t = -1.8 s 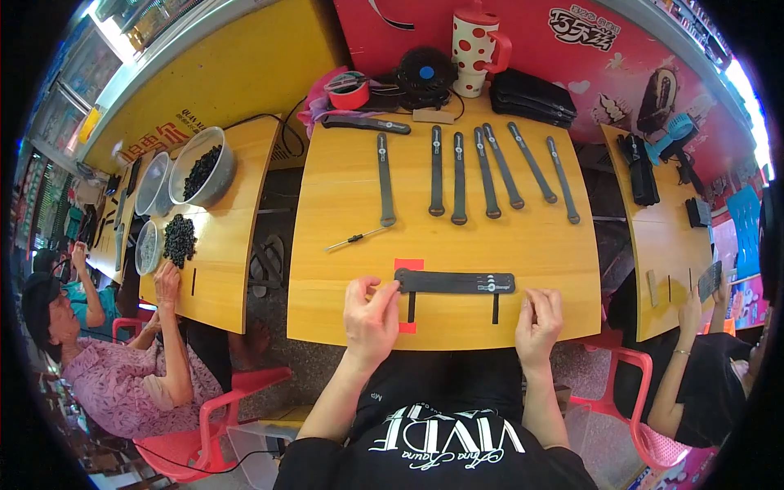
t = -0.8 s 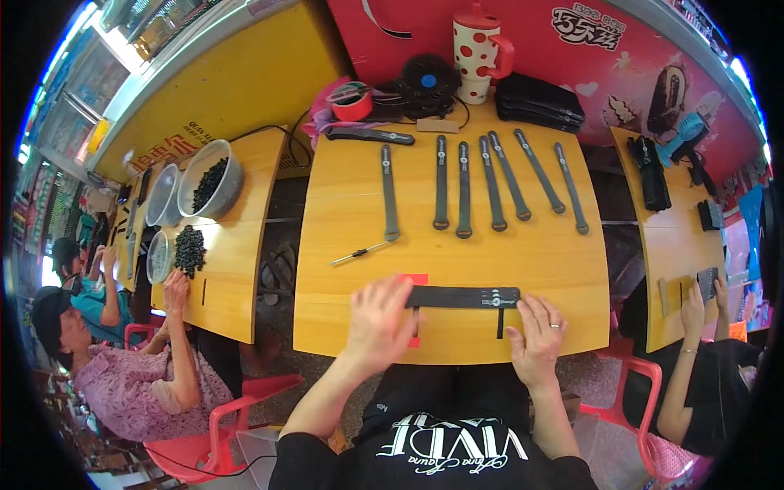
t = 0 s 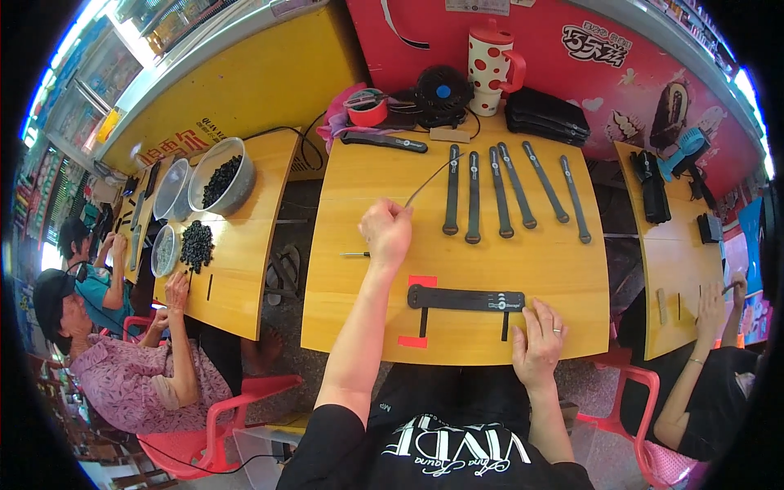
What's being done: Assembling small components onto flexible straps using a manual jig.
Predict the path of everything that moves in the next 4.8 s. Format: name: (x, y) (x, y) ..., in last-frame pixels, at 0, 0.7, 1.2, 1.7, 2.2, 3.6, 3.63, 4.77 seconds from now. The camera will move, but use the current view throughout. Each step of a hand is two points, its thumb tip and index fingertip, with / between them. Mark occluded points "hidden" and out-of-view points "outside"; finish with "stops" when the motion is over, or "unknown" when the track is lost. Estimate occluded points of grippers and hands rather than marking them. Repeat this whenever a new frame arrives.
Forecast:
dark gray strap with white logo: (426, 183) (480, 363) (472, 318) (469, 309) (467, 309) (465, 310) (464, 310) (465, 318)
left hand: (409, 212)/(400, 218) (435, 361)/(435, 351) (414, 319)/(415, 309) (405, 314)/(405, 306) stops
right hand: (517, 332)/(527, 313) (527, 363)/(530, 359) (528, 328)/(527, 319) (526, 322)/(524, 314) (523, 325)/(533, 319) stops

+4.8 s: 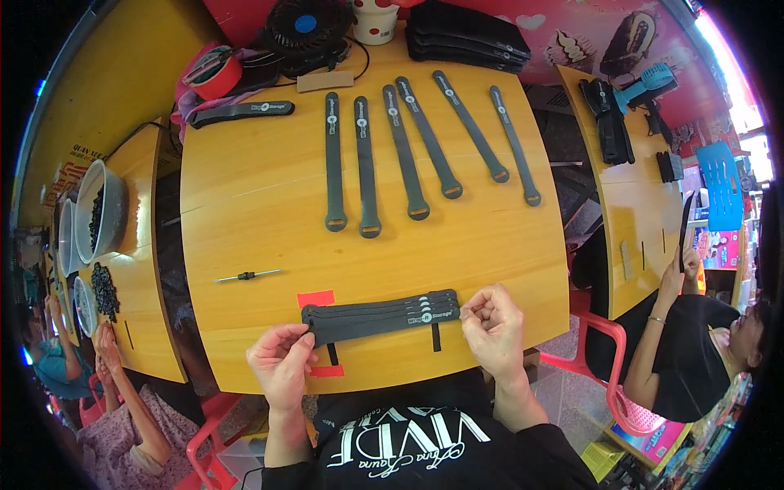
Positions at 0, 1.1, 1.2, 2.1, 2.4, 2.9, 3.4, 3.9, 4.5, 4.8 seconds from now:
dark gray strap with white logo: (333, 162) (333, 162) (333, 162) (333, 162) (333, 162) (333, 162) (333, 162) (333, 162) (322, 153) (305, 220)
right hand: (464, 311)/(473, 311) (466, 308)/(476, 307) (467, 308)/(475, 306) (467, 309)/(476, 307) (465, 304)/(474, 305) (439, 329)/(447, 313) (443, 332)/(460, 308) (458, 325)/(469, 310) (454, 323)/(466, 306) (459, 338)/(472, 311)

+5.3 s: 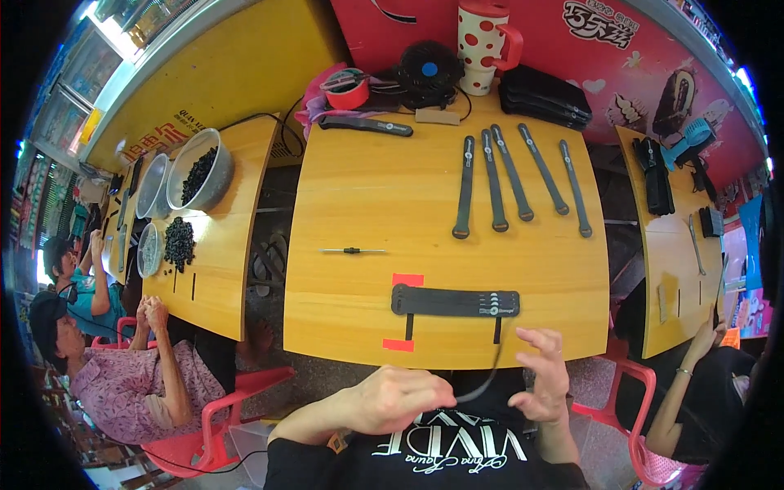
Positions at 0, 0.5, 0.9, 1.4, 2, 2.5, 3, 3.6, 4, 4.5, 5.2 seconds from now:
dark gray strap with white logo: (486, 382) (472, 356) (459, 325) (457, 319) stops
left hand: (432, 405)/(445, 395) (409, 351)/(403, 344) (395, 327)/(396, 318) (388, 326)/(388, 318) stops
right hand: (514, 392)/(523, 356) (529, 359)/(526, 354) (520, 333)/(522, 321) (515, 331)/(526, 314) (513, 329)/(525, 314) stops

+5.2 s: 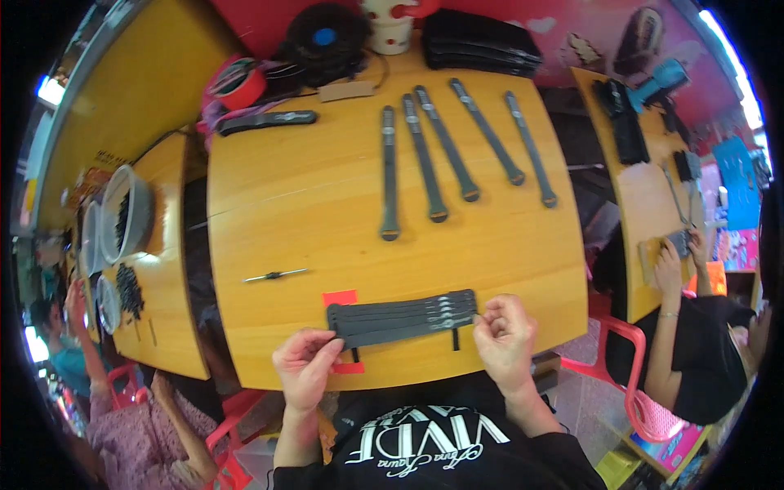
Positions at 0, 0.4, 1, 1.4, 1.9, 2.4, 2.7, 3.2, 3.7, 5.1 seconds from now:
dark gray strap with white logo: (405, 330) (415, 326) (416, 326) (417, 326) (416, 325) (409, 318) (412, 315) (427, 314) (430, 318) (408, 319)
left hand: (335, 342)/(330, 336) (344, 336)/(337, 335) (347, 332)/(339, 332) (347, 330)/(338, 332) (344, 329)/(336, 331) (339, 332)/(335, 327) (406, 347)/(410, 333) (416, 324)/(419, 313) (416, 323)/(417, 316) (315, 319)/(310, 299)
right hand: (479, 317)/(488, 308) (488, 316)/(497, 304) (491, 318)/(498, 307) (493, 317)/(501, 305) (493, 316)/(502, 304) (484, 303)/(494, 296) (478, 309)/(486, 303) (448, 325)/(449, 313) (473, 314)/(478, 300) (495, 307)/(502, 303)

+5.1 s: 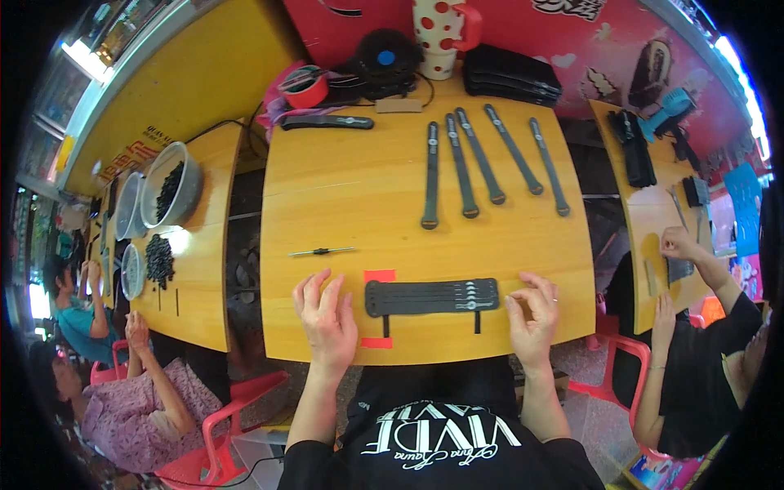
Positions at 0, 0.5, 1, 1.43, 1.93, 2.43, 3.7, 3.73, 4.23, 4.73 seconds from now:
dark gray strap with white logo: (431, 175) (431, 175) (431, 175) (430, 172) (343, 186) (325, 219) (434, 392) (435, 388) (449, 345) (441, 319)
dark gray strap with white logo: (461, 165) (461, 165) (461, 165) (461, 165) (403, 172) (354, 191) (382, 188) stops
left hand: (346, 300)/(346, 279) (376, 311)/(353, 280) (365, 290)/(352, 273) (427, 225)/(407, 222) (346, 213)/(340, 210) (322, 257)/(319, 247) (366, 374)/(358, 368) (371, 371)/(365, 365) (386, 349)/(384, 342) (375, 328)/(370, 315)
right hand: (510, 301)/(517, 297) (484, 310)/(506, 288) (491, 303)/(506, 288) (494, 301)/(505, 290) (504, 303)/(514, 294) (377, 241)/(376, 202) (548, 308)/(454, 318) (556, 321)/(471, 326) (504, 347)/(501, 340) (500, 324)/(500, 314)

